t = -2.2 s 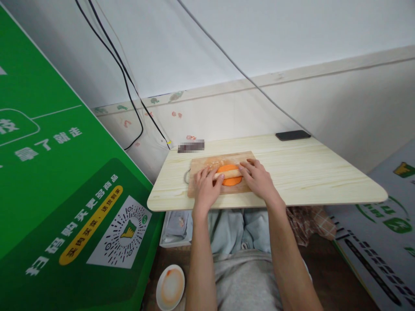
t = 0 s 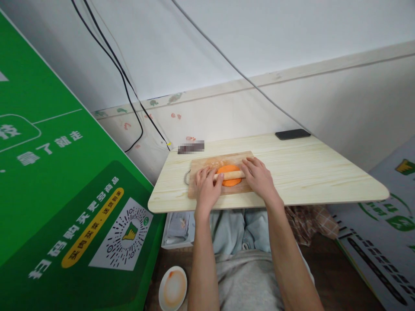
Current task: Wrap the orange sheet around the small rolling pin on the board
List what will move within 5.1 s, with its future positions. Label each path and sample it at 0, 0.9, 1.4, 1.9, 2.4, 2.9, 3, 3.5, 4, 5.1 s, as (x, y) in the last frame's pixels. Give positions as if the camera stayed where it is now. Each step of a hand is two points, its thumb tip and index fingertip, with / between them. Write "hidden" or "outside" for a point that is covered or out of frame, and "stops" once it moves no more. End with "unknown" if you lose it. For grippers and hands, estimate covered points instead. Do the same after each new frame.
right hand: (242, 164)/(239, 160) (242, 165)/(238, 164) (242, 166)/(238, 166) (241, 166)/(238, 167) (241, 168)/(238, 169) stops

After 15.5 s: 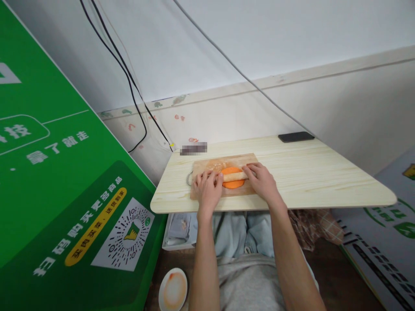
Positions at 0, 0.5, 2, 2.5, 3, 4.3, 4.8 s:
right hand: (244, 167)/(241, 170) (244, 167)/(241, 169) (244, 167)/(241, 170) (244, 166)/(241, 169) (244, 166)/(241, 169) (250, 168)/(242, 162) (244, 165)/(246, 160)

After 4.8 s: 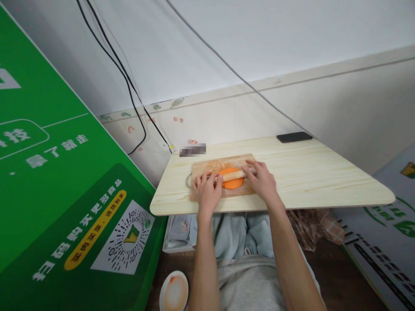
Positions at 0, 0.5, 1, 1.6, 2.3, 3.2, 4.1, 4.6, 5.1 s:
left hand: (220, 176)/(220, 176) (220, 176)/(220, 176) (217, 175)/(220, 177) (210, 177)/(218, 176) stops
right hand: (244, 166)/(245, 162) (244, 168)/(242, 166) (245, 174)/(239, 172) (247, 179)/(240, 176) (247, 176)/(240, 176) (251, 170)/(242, 166) (251, 170)/(243, 168) (249, 169)/(243, 168) (248, 168)/(243, 168)

